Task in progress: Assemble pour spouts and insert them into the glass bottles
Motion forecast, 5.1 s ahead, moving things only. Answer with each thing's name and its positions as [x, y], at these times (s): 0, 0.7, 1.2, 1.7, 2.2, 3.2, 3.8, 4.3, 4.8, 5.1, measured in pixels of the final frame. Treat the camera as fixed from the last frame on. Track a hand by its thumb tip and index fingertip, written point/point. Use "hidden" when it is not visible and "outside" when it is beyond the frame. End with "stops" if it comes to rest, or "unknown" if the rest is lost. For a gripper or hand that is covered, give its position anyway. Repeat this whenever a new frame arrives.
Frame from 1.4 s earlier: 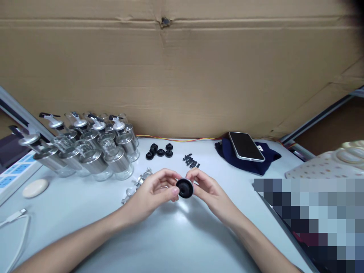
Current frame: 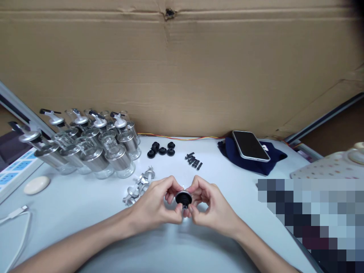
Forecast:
silver pour spout with black stopper: [183, 198] [182, 196] [182, 185] [182, 190] [185, 195] [185, 199] [186, 199] [185, 197] stops
small black spout lever: [200, 166] [200, 166] [200, 166] [200, 166] [199, 167] [192, 188] [193, 190] [188, 184] stops
left hand: [178, 208]/[179, 199] [178, 208]/[180, 199] [180, 194]/[184, 185] [185, 204]/[187, 187] [186, 207]/[188, 199] [187, 211]/[184, 179] [190, 214]/[188, 181] [190, 211]/[185, 181] [188, 211]/[180, 180] [189, 214]/[182, 183]
right hand: [186, 212]/[192, 198] [188, 210]/[192, 198] [187, 196]/[188, 186] [187, 202]/[188, 196] [203, 174]/[198, 167] [192, 181]/[185, 184] [188, 184]/[186, 190] [187, 190]/[186, 185] [184, 203]/[184, 189] [185, 205]/[187, 196]

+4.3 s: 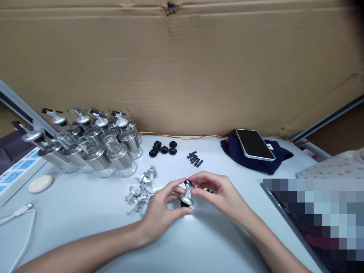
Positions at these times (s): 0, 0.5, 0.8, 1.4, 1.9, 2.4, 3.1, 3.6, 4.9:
silver pour spout with black stopper: [187, 197] [185, 196] [185, 196] [185, 196] [189, 197] [195, 183] [205, 171] [205, 168] [187, 180]
glass bottle with steel sleeve: [121, 159] [121, 159] [121, 159] [121, 159] [121, 159] [122, 161] [135, 167] [180, 199] [177, 207]
left hand: [192, 211]/[187, 181] [190, 211]/[182, 180] [191, 214]/[184, 182] [192, 213]/[183, 182] [182, 196]/[190, 196] [131, 143]/[128, 122] [130, 154]/[97, 126] [185, 196]/[163, 181] [183, 203]/[184, 183]
right hand: [189, 190]/[188, 185] [186, 203]/[186, 188] [188, 205]/[189, 195] [188, 202]/[196, 200] [190, 198]/[185, 189] [200, 182]/[200, 181] [214, 169]/[210, 166] [212, 174]/[206, 165] [190, 196]/[179, 184]

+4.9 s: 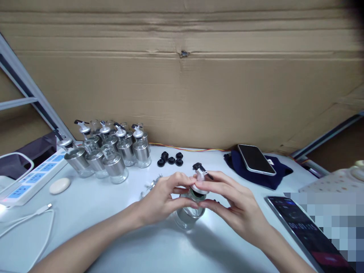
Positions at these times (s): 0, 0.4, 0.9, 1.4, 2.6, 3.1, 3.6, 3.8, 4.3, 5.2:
silver pour spout with black stopper: [199, 184] [199, 186] [201, 194] [202, 198] [200, 196] [201, 189] [170, 155] [119, 154] [69, 147] [91, 142]
glass bottle with steel sleeve: [188, 211] [190, 211] [191, 214] [192, 216] [188, 213] [189, 205] [158, 181] [125, 181] [79, 168] [100, 162]
glass bottle with steel sleeve: [115, 167] [115, 167] [115, 167] [115, 167] [115, 167] [115, 167] [130, 170] [137, 163] stops
glass bottle with steel sleeve: [97, 163] [97, 163] [97, 163] [97, 163] [97, 163] [99, 171] [118, 164] stops
left hand: [196, 205]/[197, 187] [197, 204]/[196, 191] [198, 206]/[200, 202] [198, 206]/[200, 205] [106, 152]/[101, 152] [115, 153]/[109, 160] [131, 155]/[129, 156] [98, 146]/[107, 140] unknown
right hand: [202, 199]/[194, 186] [206, 199]/[195, 188] [210, 202]/[197, 199] [208, 204]/[196, 201] [202, 204]/[196, 203] [204, 196]/[197, 193] [169, 170]/[159, 164] [118, 170]/[97, 171] [76, 153]/[43, 135] [169, 185]/[165, 187]

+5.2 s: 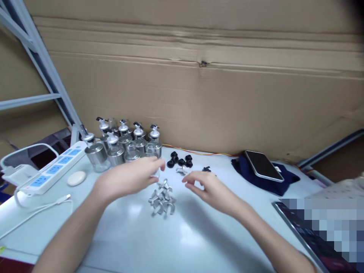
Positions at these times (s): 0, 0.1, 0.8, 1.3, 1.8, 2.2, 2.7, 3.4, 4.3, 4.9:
silver pour spout: [182, 171] [182, 171] [182, 171] [183, 170] [201, 195] [207, 205] [211, 206] stops
left hand: [155, 175]/[158, 175] [160, 181]/[166, 182] [169, 179]/[171, 185] [210, 231]/[218, 230] [206, 198]/[204, 198] [211, 204]/[200, 211] [215, 208]/[205, 213] [214, 216]/[215, 206] [213, 216]/[214, 206] [214, 218]/[217, 209]
right hand: [186, 183]/[181, 185] [185, 195]/[181, 196] [208, 190]/[203, 192] [192, 169]/[188, 170] [207, 198]/[214, 203] [214, 199]/[211, 203] [213, 198]/[207, 200] [228, 189]/[225, 194] [221, 188]/[221, 194] [217, 196]/[216, 194]

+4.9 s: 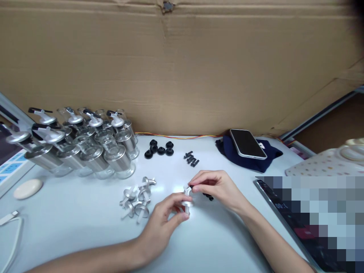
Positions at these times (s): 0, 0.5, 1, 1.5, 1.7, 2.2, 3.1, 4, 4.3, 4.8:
silver pour spout: [187, 199] [187, 199] [188, 202] [189, 203] [189, 202] [188, 201] [198, 188] [188, 187] stops
black ribbed rubber stopper: [169, 152] [169, 152] [169, 152] [169, 152] [169, 152] [169, 152] [172, 151] [176, 189] stops
left hand: [188, 214]/[193, 203] [186, 212]/[193, 200] [186, 214]/[182, 188] [185, 216]/[187, 190] [184, 215]/[185, 188] [188, 216]/[183, 186] [171, 152]/[173, 153] [170, 195]/[174, 188] [170, 194]/[172, 188] [170, 193]/[174, 186]
right hand: [191, 189]/[191, 186] [191, 185]/[185, 187] [194, 187]/[182, 191] [194, 190]/[185, 195] [194, 189]/[184, 194] [186, 187]/[184, 193] [197, 174]/[199, 181] [192, 185]/[191, 186] [190, 188]/[191, 188] [188, 189]/[188, 190]

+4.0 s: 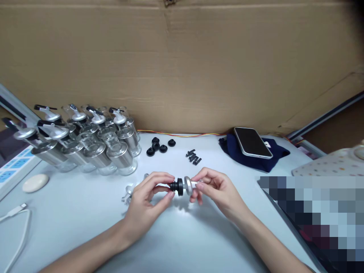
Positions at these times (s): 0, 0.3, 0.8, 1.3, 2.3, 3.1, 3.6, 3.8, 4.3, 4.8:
silver pour spout: [189, 185] [188, 184] [187, 186] [185, 191] [186, 197] [186, 202] [179, 191] [178, 194] [181, 191] [179, 199]
black ribbed rubber stopper: [177, 187] [175, 186] [175, 187] [177, 191] [182, 197] [183, 201] [177, 192] [177, 197] [181, 194] [179, 202]
left hand: [171, 193]/[175, 185] [171, 192]/[173, 185] [171, 190]/[175, 183] [172, 197]/[178, 189] [174, 204]/[181, 198] [177, 209]/[181, 206] [177, 200]/[174, 193] [178, 202]/[178, 195] [179, 199]/[179, 190] [178, 212]/[178, 200]
right hand: [194, 183]/[193, 184] [192, 186]/[193, 186] [189, 186]/[189, 188] [188, 191]/[188, 192] [188, 196]/[188, 196] [188, 199]/[188, 200] [185, 188]/[180, 185] [180, 200]/[175, 192] [183, 199]/[180, 190] [184, 213]/[182, 203]

